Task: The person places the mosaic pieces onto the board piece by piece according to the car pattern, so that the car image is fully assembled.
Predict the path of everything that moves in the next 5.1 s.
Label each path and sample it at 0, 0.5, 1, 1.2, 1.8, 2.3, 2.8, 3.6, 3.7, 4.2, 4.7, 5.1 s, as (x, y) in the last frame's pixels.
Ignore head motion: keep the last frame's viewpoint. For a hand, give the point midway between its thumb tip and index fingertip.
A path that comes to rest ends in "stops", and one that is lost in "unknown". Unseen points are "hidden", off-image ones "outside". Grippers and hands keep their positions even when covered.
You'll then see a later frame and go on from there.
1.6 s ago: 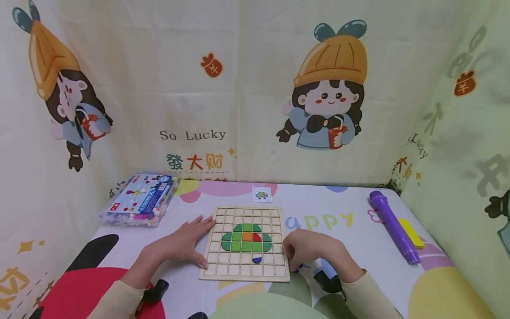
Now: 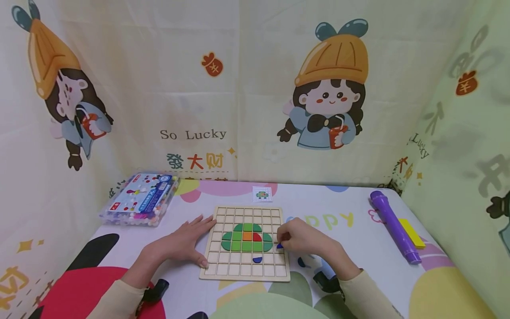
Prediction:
blue semicircle mosaic piece: (280, 246) (259, 251) (256, 255) stops
blue semicircle mosaic piece: (301, 262) (301, 262) (301, 262) (301, 262) (301, 262) (301, 262) (301, 262) hidden hidden hidden (270, 250) (252, 251)
right hand: (281, 248) (261, 254) (257, 256) (256, 257) (267, 252) (290, 255) (299, 264) (300, 266) (300, 266) (294, 260) (273, 256) (252, 259)

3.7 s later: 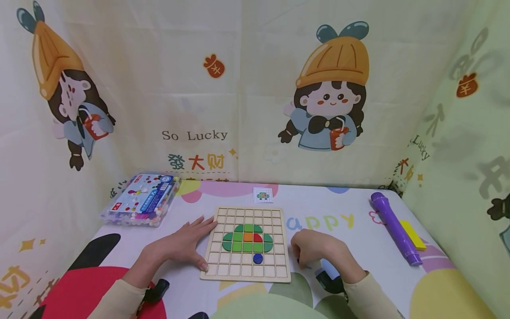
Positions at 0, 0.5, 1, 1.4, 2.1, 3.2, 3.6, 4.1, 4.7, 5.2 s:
blue semicircle mosaic piece: hidden hidden (270, 250) (253, 252) (234, 258) stops
right hand: (301, 267) (295, 261) (274, 256) (253, 259) (236, 263) (255, 254) (278, 249) (310, 249) (317, 256) (314, 257)

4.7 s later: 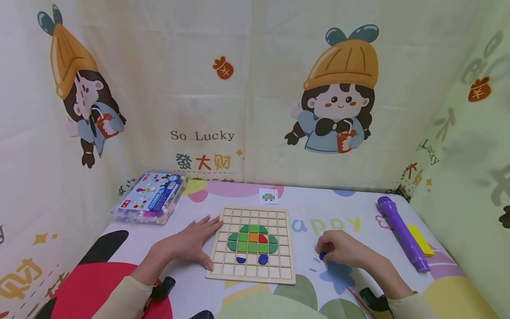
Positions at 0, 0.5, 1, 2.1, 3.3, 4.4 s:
blue semicircle mosaic piece: (322, 256) (317, 257) (296, 251) (250, 251) (240, 256) (240, 256)
right hand: (322, 259) (319, 260) (299, 255) (250, 253) (242, 258) (242, 258)

